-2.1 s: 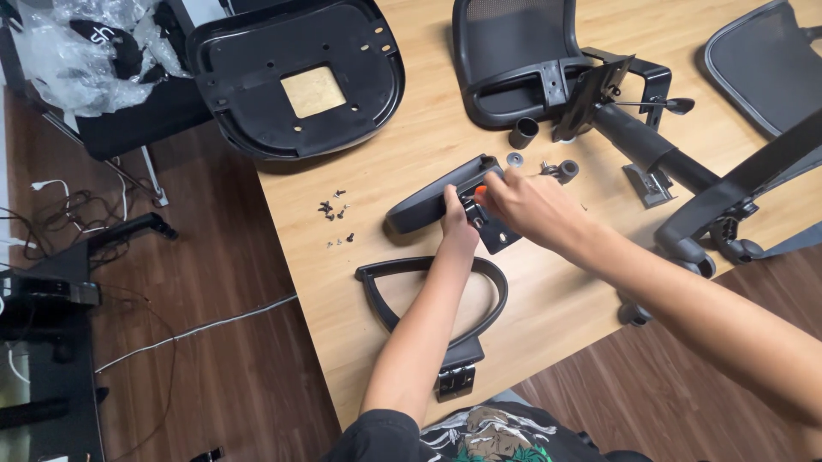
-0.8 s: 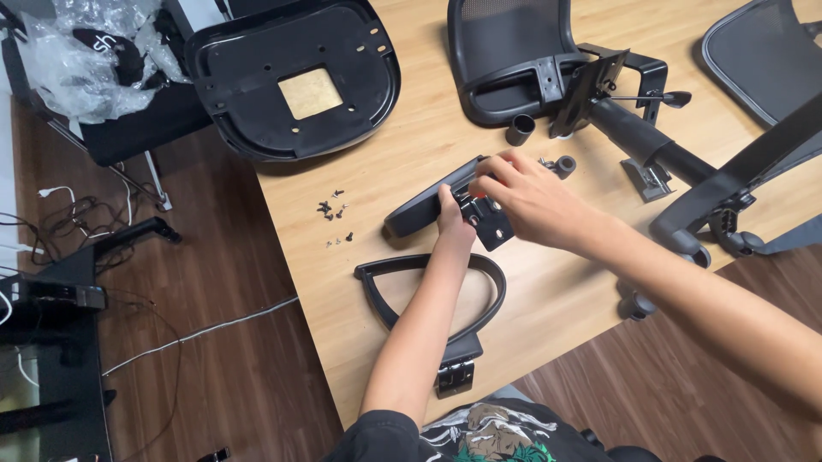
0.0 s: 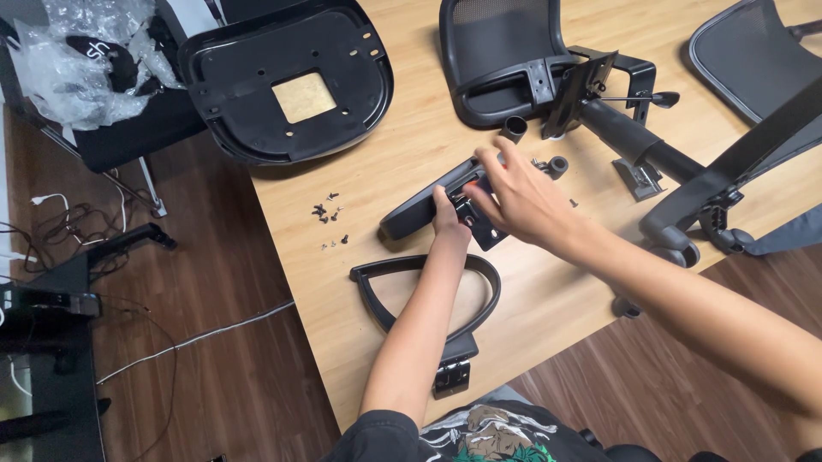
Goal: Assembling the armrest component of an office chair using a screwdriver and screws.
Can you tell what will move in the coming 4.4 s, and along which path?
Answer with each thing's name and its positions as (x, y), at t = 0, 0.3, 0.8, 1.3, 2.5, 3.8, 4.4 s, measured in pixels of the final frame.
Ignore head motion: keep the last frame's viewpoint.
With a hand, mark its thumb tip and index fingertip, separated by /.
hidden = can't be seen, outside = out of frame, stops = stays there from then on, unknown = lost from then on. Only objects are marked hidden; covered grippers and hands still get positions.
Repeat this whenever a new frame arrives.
right hand: (468, 190)/(481, 155) (484, 203)/(473, 186) (472, 194)/(486, 180) (479, 188)/(502, 183) (489, 207)/(466, 196) (503, 202)/(493, 186) (491, 198)/(489, 181)

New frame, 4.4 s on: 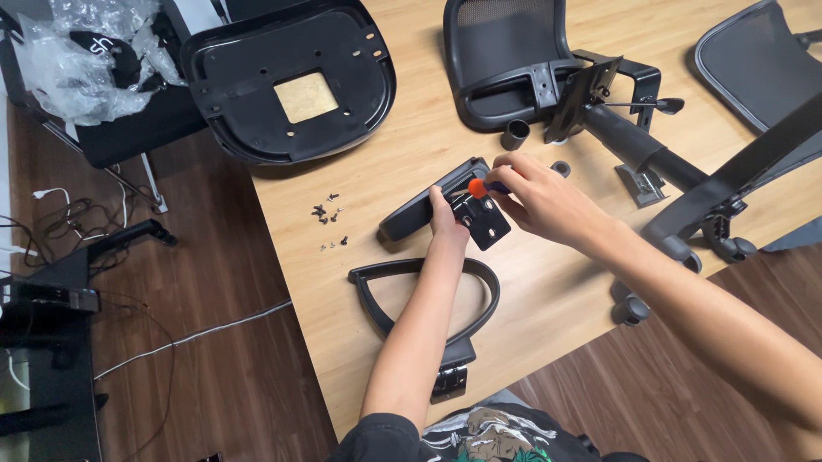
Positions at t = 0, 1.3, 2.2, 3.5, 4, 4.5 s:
right hand: (494, 199)/(491, 183) (485, 209)/(476, 189) (480, 207)/(462, 196) (467, 191)/(478, 174) (471, 200)/(478, 183) (485, 202)/(469, 190)

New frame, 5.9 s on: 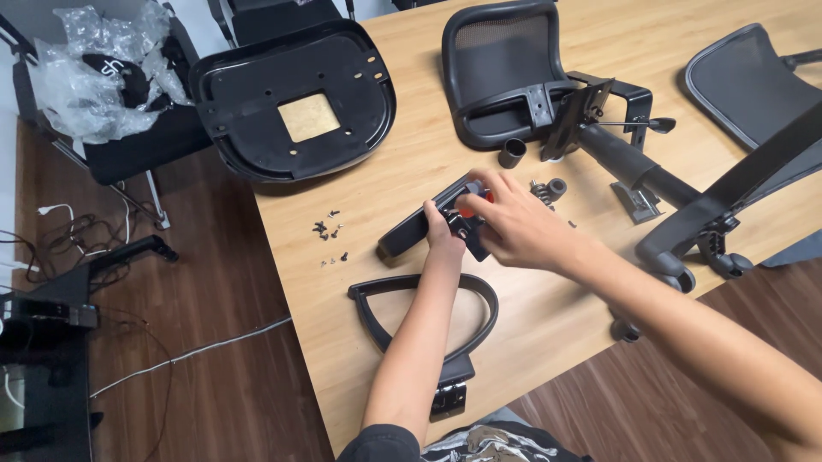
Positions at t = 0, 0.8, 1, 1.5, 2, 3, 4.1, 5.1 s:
orange and blue screwdriver: (467, 207) (468, 210) (467, 211) (483, 210) (495, 264) (450, 271) (406, 271) (406, 192)
black metal hinge bracket: (473, 239) (476, 238) (473, 241) (472, 238) (472, 244) (447, 307) (414, 315) (366, 211)
left hand: (427, 197)/(452, 192) (427, 197)/(452, 196) (425, 199)/(446, 194) (423, 199)/(447, 195) (429, 204)/(447, 210) (410, 256)/(423, 260) (391, 279)/(390, 280) (323, 262)/(316, 261)
right hand: (482, 227)/(460, 204) (495, 227)/(468, 211) (466, 227)/(472, 198) (497, 218)/(498, 202) (505, 279)/(502, 258) (438, 282)/(439, 273) (406, 286)/(407, 275) (398, 204)/(392, 203)

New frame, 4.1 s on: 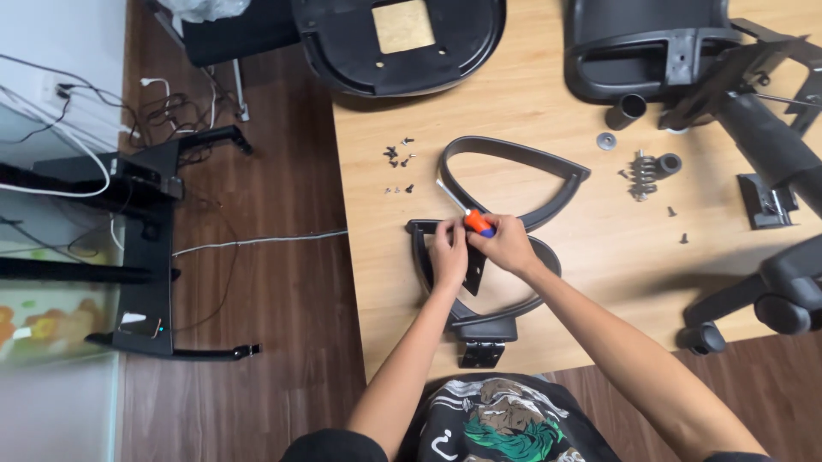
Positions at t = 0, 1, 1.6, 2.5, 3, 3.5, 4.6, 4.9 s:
orange and blue screwdriver: (475, 221) (497, 136) (538, 154) (571, 174) (557, 129) (548, 143) (512, 183) (509, 207)
black loop armrest: (510, 186) (491, 178) (491, 178) (509, 170) (505, 132) (497, 130) (493, 88) (493, 88)
black metal hinge bracket: (474, 267) (455, 159) (490, 150) (472, 181) (483, 150) (491, 133) (495, 96) (495, 96)
black loop armrest with hinge bracket: (485, 282) (485, 282) (485, 282) (485, 282) (485, 282) (485, 282) (485, 282) (476, 237)
left hand: (457, 225)/(456, 225) (394, 191)/(387, 188) (445, 166)/(445, 162) (454, 178)/(461, 180) (466, 150)/(474, 156) (481, 130)/(478, 142) (467, 175)/(469, 174) (500, 282)/(488, 256)
right hand: (471, 235)/(475, 224) (485, 147)/(479, 145) (516, 163)/(521, 152) (554, 181)/(557, 188) (547, 140)/(555, 138) (537, 146)/(544, 151) (503, 187)/(506, 199) (500, 215)/(504, 220)

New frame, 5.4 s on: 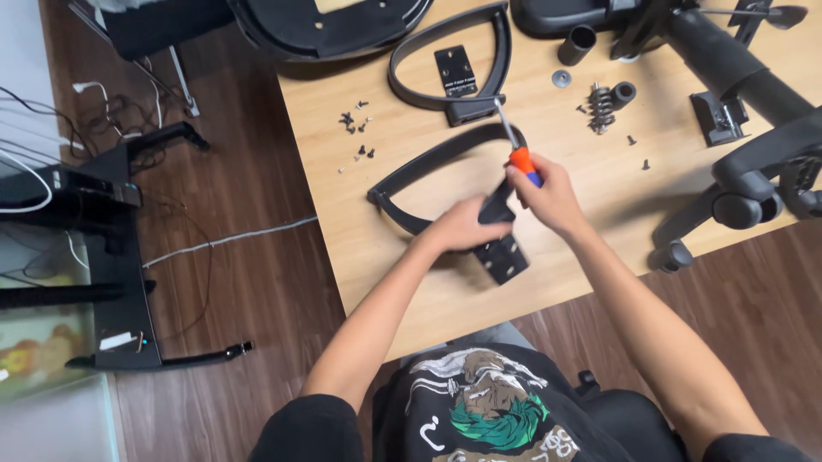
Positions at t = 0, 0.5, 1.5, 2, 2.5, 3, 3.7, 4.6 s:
orange and blue screwdriver: (521, 159) (529, 122) (478, 127) (469, 121) (453, 120) (443, 122) (458, 122) (453, 115)
black loop armrest with hinge bracket: (452, 195) (459, 194) (448, 206) (444, 207) (444, 207) (441, 206) (444, 211) (447, 210)
left hand: (507, 230)/(497, 215) (452, 138)/(468, 143) (456, 157)/(463, 155) (456, 157)/(464, 151) (456, 156)/(460, 154) (446, 158)/(456, 160) (459, 166)/(461, 159) (464, 164)/(465, 159)
right hand: (509, 171)/(509, 173) (536, 146)/(542, 112) (480, 111)/(506, 98) (460, 94)/(497, 87) (435, 88)/(471, 86) (437, 94)/(458, 90) (442, 90)/(473, 78) (426, 99)/(437, 69)

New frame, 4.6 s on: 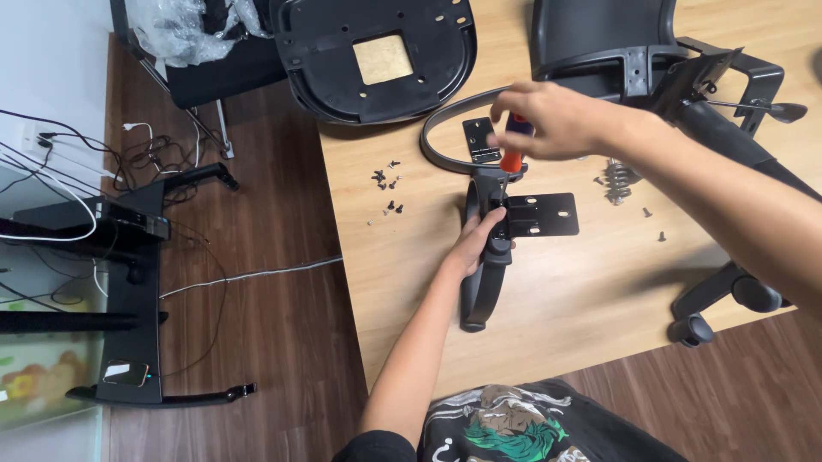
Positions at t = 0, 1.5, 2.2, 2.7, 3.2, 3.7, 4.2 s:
right hand: (492, 143)/(501, 120) (530, 148)/(526, 139) (494, 134)/(518, 114) (489, 129)/(524, 112) (486, 125)/(507, 98) (500, 120)/(506, 109) (498, 124)/(509, 114)

